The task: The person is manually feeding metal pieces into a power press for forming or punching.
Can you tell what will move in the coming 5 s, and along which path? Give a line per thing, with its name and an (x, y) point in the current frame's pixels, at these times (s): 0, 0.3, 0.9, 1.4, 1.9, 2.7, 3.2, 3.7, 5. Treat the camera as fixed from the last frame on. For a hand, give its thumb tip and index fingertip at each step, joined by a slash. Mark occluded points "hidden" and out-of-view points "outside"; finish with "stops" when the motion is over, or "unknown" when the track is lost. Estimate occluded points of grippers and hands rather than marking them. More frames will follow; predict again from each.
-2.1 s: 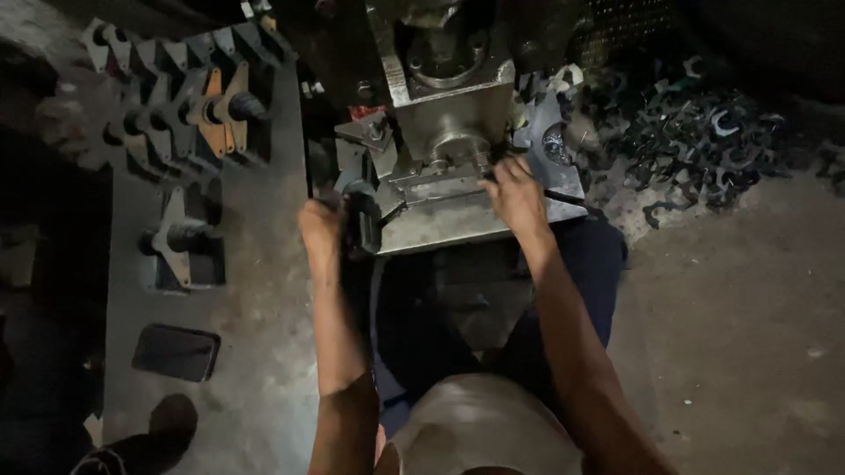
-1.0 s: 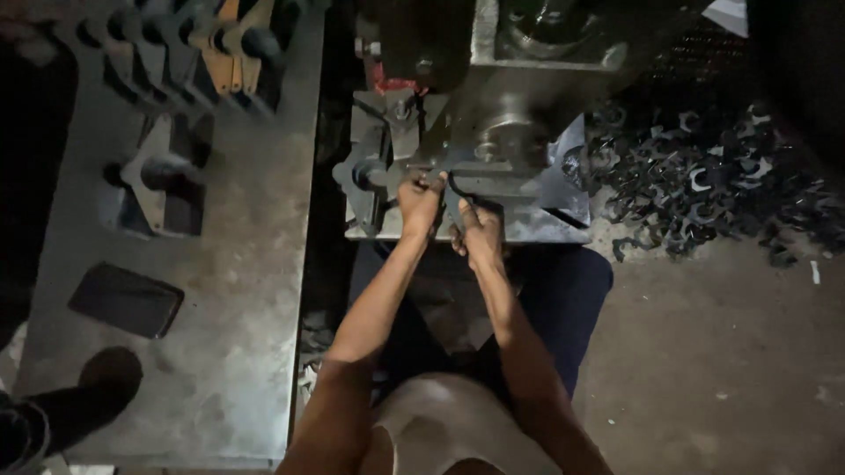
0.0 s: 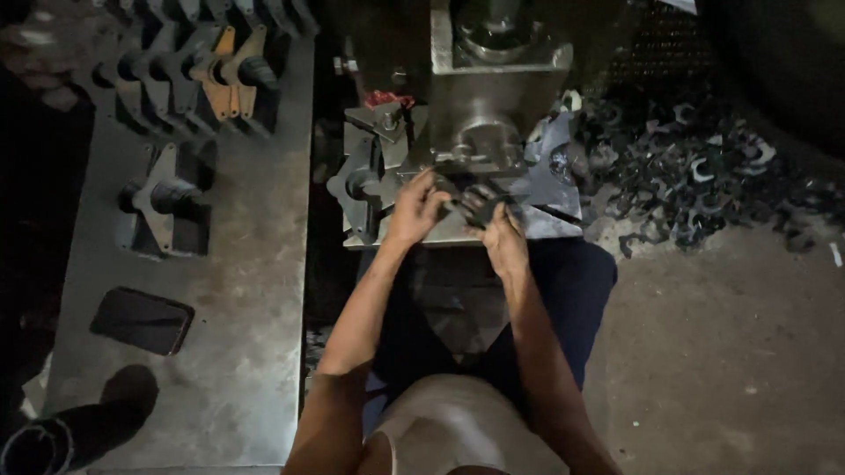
flat notched metal plate: (470, 198) (464, 206) (502, 196) (497, 189) (597, 181) hidden hidden hidden hidden
flat notched metal plate: (347, 187) (347, 187) (347, 187) (338, 192) (347, 193) (350, 193) (440, 201) (444, 192) (466, 207)
left hand: (451, 193)/(430, 192) (454, 210)/(456, 202) (417, 225)/(421, 221) (333, 193)/(317, 203) (326, 178)/(325, 186) (327, 178)/(321, 180) (434, 198)/(432, 212) (435, 229)/(433, 228) (446, 218)/(449, 199)
right hand: (501, 204)/(487, 196) (462, 234)/(454, 229) (483, 210)/(478, 203) (479, 202)/(505, 173) (576, 186)/(577, 184) (459, 242)/(456, 240) (461, 221)/(453, 223) (462, 206)/(455, 222) (473, 220)/(466, 217)

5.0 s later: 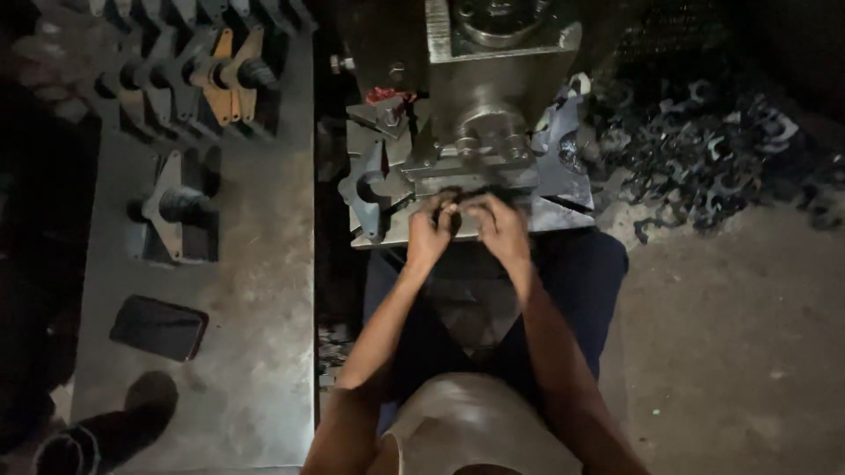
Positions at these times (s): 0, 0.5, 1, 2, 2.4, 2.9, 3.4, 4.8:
flat notched metal plate: (471, 197) (507, 186) (495, 183) hidden hidden hidden hidden hidden
flat notched metal plate: (358, 190) (358, 190) (358, 194) (446, 185) (443, 185) (475, 187) (495, 193) (618, 153)
flat notched metal plate: hidden hidden hidden (355, 192) (355, 192) (355, 192) (355, 192) (429, 217)
left hand: (452, 209)/(454, 190) (407, 199)/(393, 188) (350, 184)/(338, 197) (437, 170)/(431, 189) (432, 233)/(426, 235) (447, 184)/(444, 174) (448, 229)/(446, 221) (420, 212)/(412, 223)
right hand: (479, 210)/(473, 207) (490, 196)/(484, 192) (480, 193)/(501, 173) (461, 204)/(455, 215) (462, 198)/(455, 208) (508, 192)/(490, 183) (494, 203)/(487, 190) (630, 168)/(626, 171)

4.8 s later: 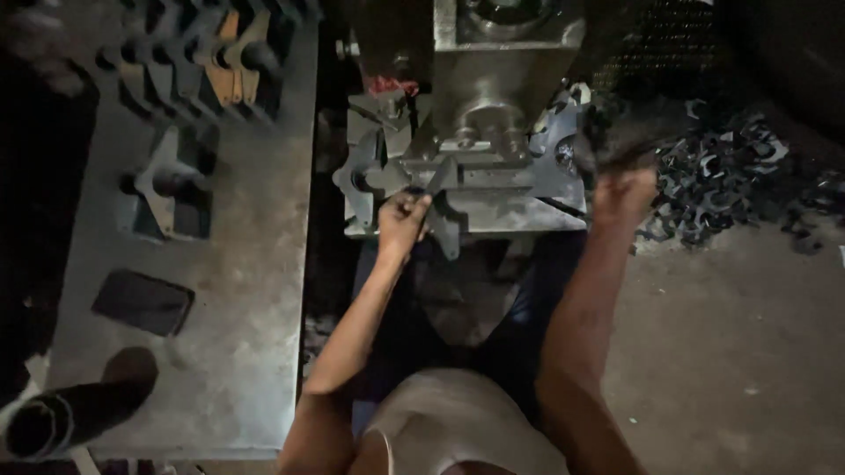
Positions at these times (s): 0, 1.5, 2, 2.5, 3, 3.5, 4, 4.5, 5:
flat notched metal plate: (434, 205) (467, 173) (496, 186) (501, 179) (506, 180) (496, 169) hidden hidden hidden
flat notched metal plate: (351, 178) (351, 178) (351, 178) (351, 178) (351, 178) (354, 169) (361, 171) (449, 191) (453, 181)
left hand: (426, 198)/(417, 209) (459, 176)/(461, 171) (430, 217)/(433, 212) (439, 221)/(441, 218) (391, 194)/(384, 191) (349, 179)/(330, 191) (371, 185)/(358, 174) (447, 174)/(440, 195) (445, 241)/(443, 244)
right hand: (637, 169)/(633, 172) (484, 206)/(479, 205) (481, 203)/(475, 193) (486, 196)/(483, 184) (487, 195)/(482, 185) (489, 181)/(509, 160) (651, 173)/(631, 158) (467, 203)/(459, 216) (470, 197)/(464, 212)

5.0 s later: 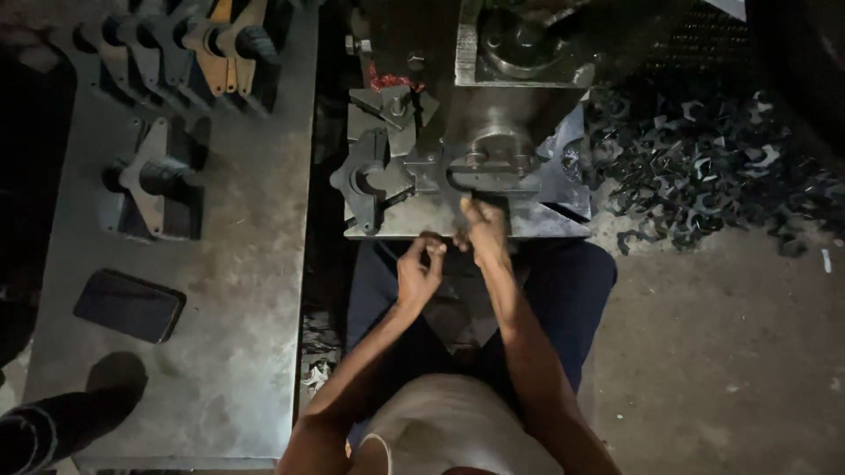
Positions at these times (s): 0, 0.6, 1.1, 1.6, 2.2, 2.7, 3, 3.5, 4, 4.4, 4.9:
flat notched metal plate: (446, 179) (464, 181) (490, 185) (499, 182) (478, 165) hidden hidden hidden hidden hidden hidden
flat notched metal plate: (350, 179) (350, 179) (350, 179) (351, 167) (338, 174) (348, 177) (416, 202) (438, 177) (445, 183) (466, 182) (467, 191)
left hand: (438, 241)/(436, 244) (437, 182)/(443, 165) (448, 221)/(454, 213) (339, 173)/(314, 173) (321, 175)/(316, 184) (327, 172)/(317, 176) (406, 202)/(392, 212) (438, 207)/(436, 209) (439, 217)/(435, 205) (444, 190)/(446, 169) (440, 196)/(443, 176)
right hand: (463, 197)/(457, 212) (506, 188)/(489, 178) (481, 190)/(473, 186) (483, 195)/(470, 189) (482, 169)/(493, 162) (567, 191)/(556, 194) (443, 235)/(423, 245) (456, 198)/(453, 211) (460, 192)/(457, 204) (493, 187)/(481, 185) (461, 199)/(453, 192)

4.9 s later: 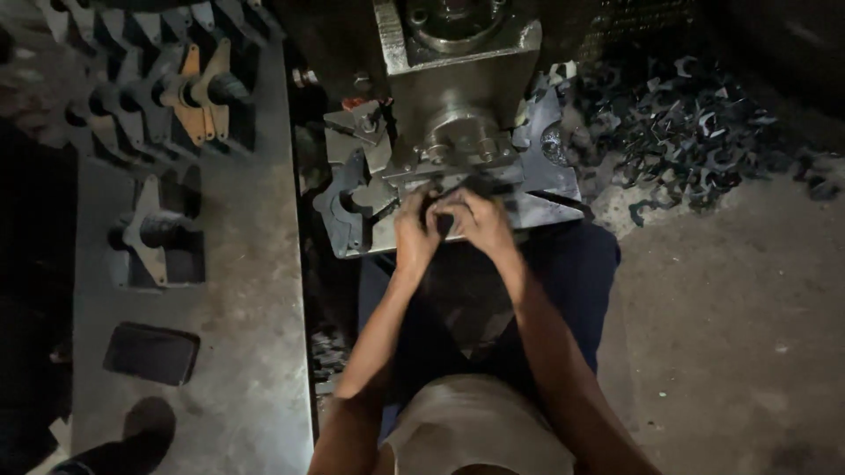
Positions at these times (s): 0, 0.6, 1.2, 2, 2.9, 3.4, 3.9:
flat notched metal plate: (456, 198) (482, 178) (479, 168) hidden hidden hidden hidden
flat notched metal plate: (333, 203) (348, 191) (339, 203) (435, 195) (445, 189) (431, 194) (485, 188)
left hand: (431, 207)/(431, 187) (361, 210)/(343, 197) (327, 198)/(318, 212) (431, 184)/(428, 206) (440, 219)/(424, 195) (427, 194)/(428, 197) (445, 241)/(451, 233)
right hand: (453, 207)/(444, 201) (473, 198)/(460, 192) (478, 182)/(490, 169) (459, 216)/(456, 217) (476, 203)/(456, 222) (473, 221)/(464, 218) (480, 201)/(465, 196)

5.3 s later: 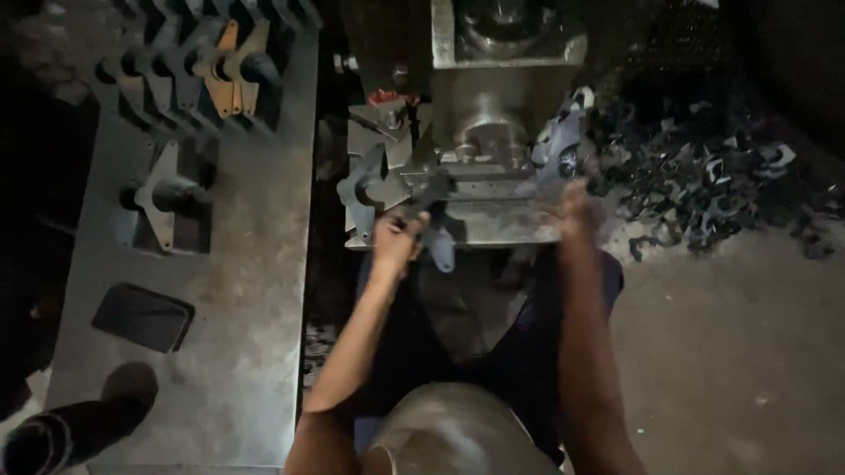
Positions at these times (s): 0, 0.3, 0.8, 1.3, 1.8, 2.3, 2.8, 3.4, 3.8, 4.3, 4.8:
flat notched metal plate: (430, 218) (449, 194) (452, 189) (474, 194) (461, 201) (503, 184) (515, 178) (509, 172) hidden hidden hidden
flat notched metal plate: (355, 191) (355, 191) (355, 191) (355, 191) (355, 191) (355, 191) (355, 191) (355, 191) (351, 181) (387, 172) hidden
left hand: (424, 213)/(419, 218) (448, 180)/(444, 198) (447, 223)/(440, 230) (463, 206)/(454, 180) (452, 203)/(457, 190) (453, 248)/(461, 244) (461, 251)/(465, 247) (428, 228)/(428, 224) (345, 187)/(329, 196) (360, 175)/(348, 169) (470, 197)/(460, 190)
right hand: (576, 184)/(572, 183) (467, 212)/(460, 218) (470, 207)/(464, 218) (503, 208)/(490, 221) (471, 232)/(462, 231) (489, 204)/(474, 194) (484, 196)/(482, 183) (483, 183)/(514, 154) (564, 179)/(576, 169) (446, 231)/(447, 234) (441, 199)/(435, 209)

